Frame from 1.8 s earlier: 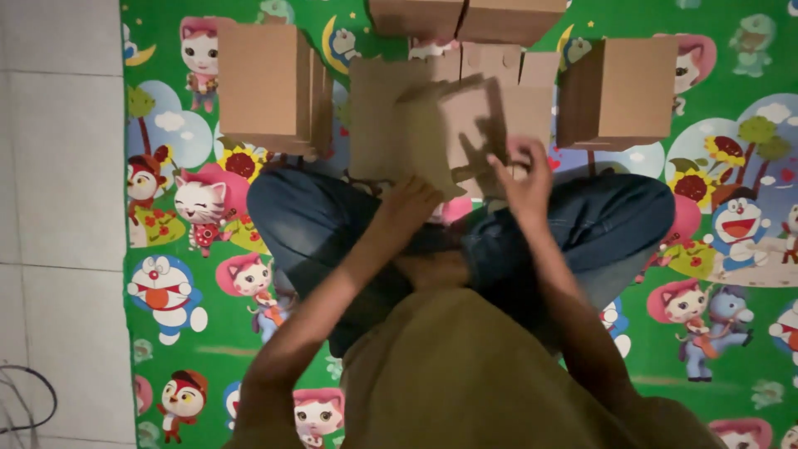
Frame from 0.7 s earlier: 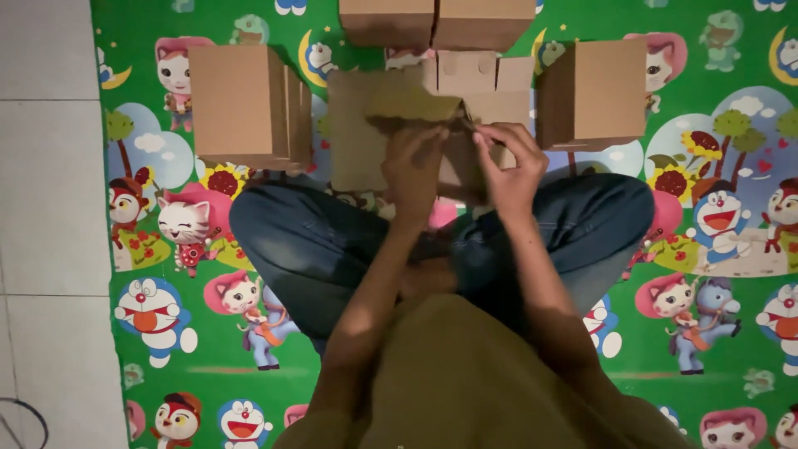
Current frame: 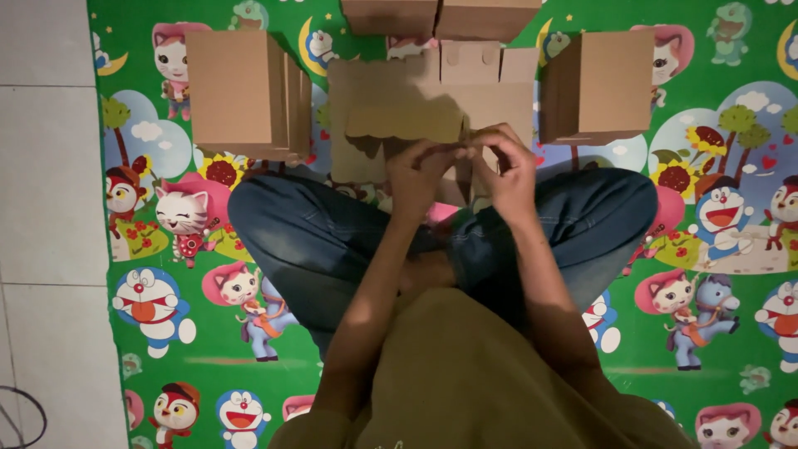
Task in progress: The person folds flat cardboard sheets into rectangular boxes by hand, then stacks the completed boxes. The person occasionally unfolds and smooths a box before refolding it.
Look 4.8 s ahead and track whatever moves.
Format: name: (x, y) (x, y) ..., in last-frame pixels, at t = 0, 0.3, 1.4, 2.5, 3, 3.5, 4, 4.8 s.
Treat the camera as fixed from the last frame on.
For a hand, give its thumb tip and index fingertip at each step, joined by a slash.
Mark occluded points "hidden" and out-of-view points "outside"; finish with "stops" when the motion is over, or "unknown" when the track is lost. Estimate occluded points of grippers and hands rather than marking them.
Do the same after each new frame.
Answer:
small cardboard box: (418, 143) (421, 140) (448, 159) (440, 173) (439, 184) (430, 149) (435, 167) (421, 172)
left hand: (456, 149)/(455, 155) (458, 150)/(452, 149) (404, 136)/(382, 114) (404, 188)/(401, 157) (390, 193)/(375, 181) (389, 173)/(378, 138) (384, 177)/(391, 142) (400, 179)/(380, 160)
right hand: (468, 147)/(470, 146) (462, 153)/(470, 151) (490, 94)/(486, 102) (488, 184)/(484, 161) (499, 199)/(477, 167) (471, 148)/(481, 117) (485, 157)/(472, 147) (469, 168)/(439, 163)

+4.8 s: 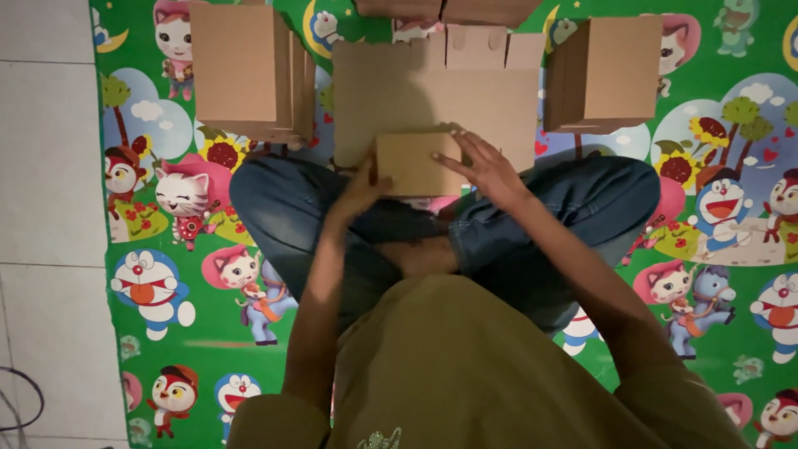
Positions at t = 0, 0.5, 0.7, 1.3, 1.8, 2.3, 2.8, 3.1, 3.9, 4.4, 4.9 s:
small cardboard box: (419, 165) (423, 153) (423, 158) (432, 169) (434, 206) (463, 25) outside outside outside stops
flat die-cut cardboard sheet: (436, 106) (436, 106) (436, 106) (436, 106) (436, 106) (436, 106) (436, 106) (436, 106) (433, 124) (430, 120) (426, 121)
left hand: (398, 170)/(378, 151) (394, 158)/(382, 137) (399, 161)/(383, 140) (425, 188)/(391, 147) (426, 217)/(389, 169) (374, 198)/(365, 175) (385, 200)/(388, 181) (387, 194)/(388, 181) (364, 164)/(341, 142) stops
right hand: (468, 160)/(437, 154) (442, 167)/(458, 128) (439, 175)/(459, 133) (449, 176)/(468, 135) (456, 190)/(471, 150) (505, 41)/(542, 17) outside outside (498, 157)/(519, 142) (472, 160)/(475, 134) (477, 125)/(479, 72)

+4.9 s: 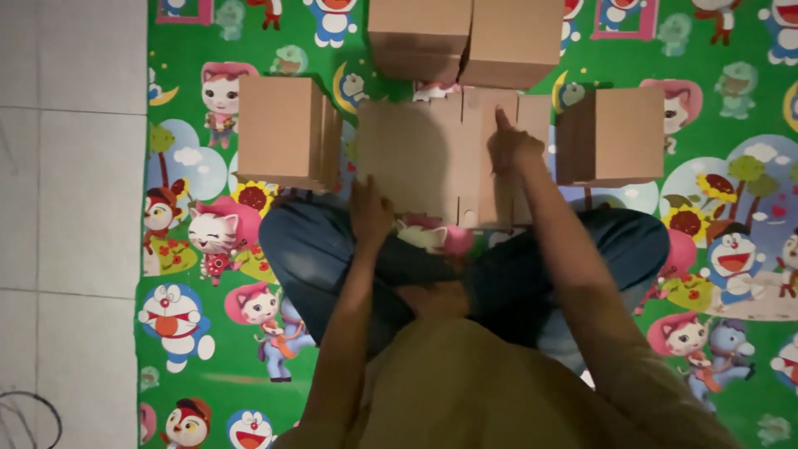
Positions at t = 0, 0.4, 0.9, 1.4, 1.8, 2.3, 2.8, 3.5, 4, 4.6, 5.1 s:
flat die-cut cardboard sheet: (449, 158) (450, 159) (438, 158) (428, 161) (426, 156) (425, 150) (427, 159) (435, 165) (432, 164) (438, 162) (454, 160)
left hand: (384, 200)/(370, 177) (388, 198)/(373, 176) (387, 199)/(372, 176) (396, 194)/(398, 176) (419, 200)/(423, 172) (422, 184)/(429, 164) (424, 189)/(408, 152) (417, 196)/(367, 175) (399, 189)/(392, 162) (389, 186)/(384, 161) (397, 176)/(387, 183)
right hand: (496, 163)/(499, 114) (497, 194)/(518, 173) (453, 189)/(467, 160) (414, 195)/(421, 168) (431, 221)/(428, 194) (439, 213)/(440, 182) (443, 134)/(447, 108) (450, 216)/(459, 186) (423, 211)/(445, 178) (461, 201)/(463, 207) (493, 196)/(509, 182)

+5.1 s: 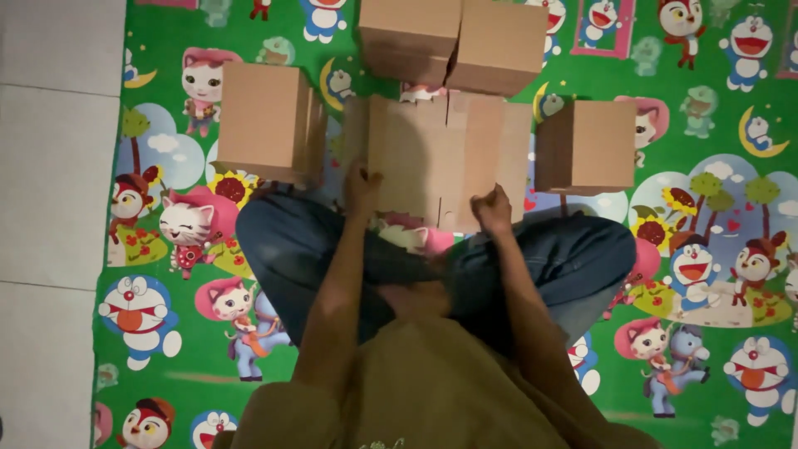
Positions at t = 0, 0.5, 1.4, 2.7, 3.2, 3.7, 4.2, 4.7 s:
left hand: (378, 176)/(369, 182) (465, 192)/(453, 143) (466, 179)/(416, 149) (398, 214)/(382, 179) (444, 221)/(451, 195) (453, 184)/(459, 158) (463, 193)/(468, 169) (437, 187)/(442, 157)
right hand: (472, 199)/(486, 186) (470, 194)/(485, 182) (453, 205)/(482, 171) (526, 219)/(517, 184) (509, 195)/(512, 196) (479, 185)/(490, 180) (476, 191)/(483, 179) (463, 191)/(481, 154)

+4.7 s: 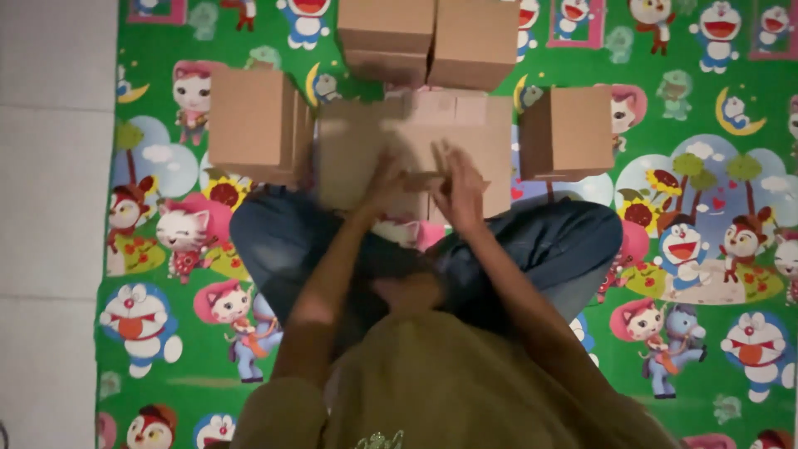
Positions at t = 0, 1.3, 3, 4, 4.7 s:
stack of cardboard boxes: (254, 121) (254, 121) (251, 131) (243, 128) (245, 134)
left hand: (413, 188)/(416, 159) (359, 195)/(346, 173) (355, 205)/(335, 183) (347, 179)/(335, 177) (363, 194)/(326, 174)
right hand: (433, 189)/(446, 151) (414, 198)/(418, 197) (405, 181)/(401, 153) (407, 165)/(410, 144) (396, 185)/(418, 145)

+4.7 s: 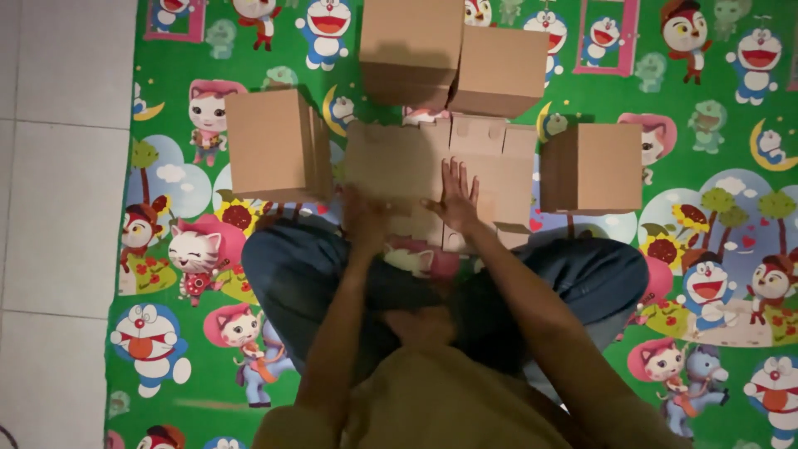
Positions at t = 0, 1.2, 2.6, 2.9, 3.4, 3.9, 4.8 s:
stack of cardboard boxes: (273, 142) (276, 134) (288, 129) stops
stack of cardboard boxes: (601, 167) (601, 167) (599, 162) (600, 148) stops
left hand: (387, 205)/(351, 184) (339, 178)/(277, 185) (342, 179)/(280, 183) (342, 179)/(278, 183) (344, 209)/(294, 214) (450, 222)/(447, 215) (459, 178)/(465, 146)
right hand: (422, 199)/(446, 158) (425, 193)/(450, 155) (561, 208)/(640, 176) (556, 187)/(640, 161) (554, 185)/(639, 163) (503, 160)/(503, 129) (497, 197)/(506, 170)

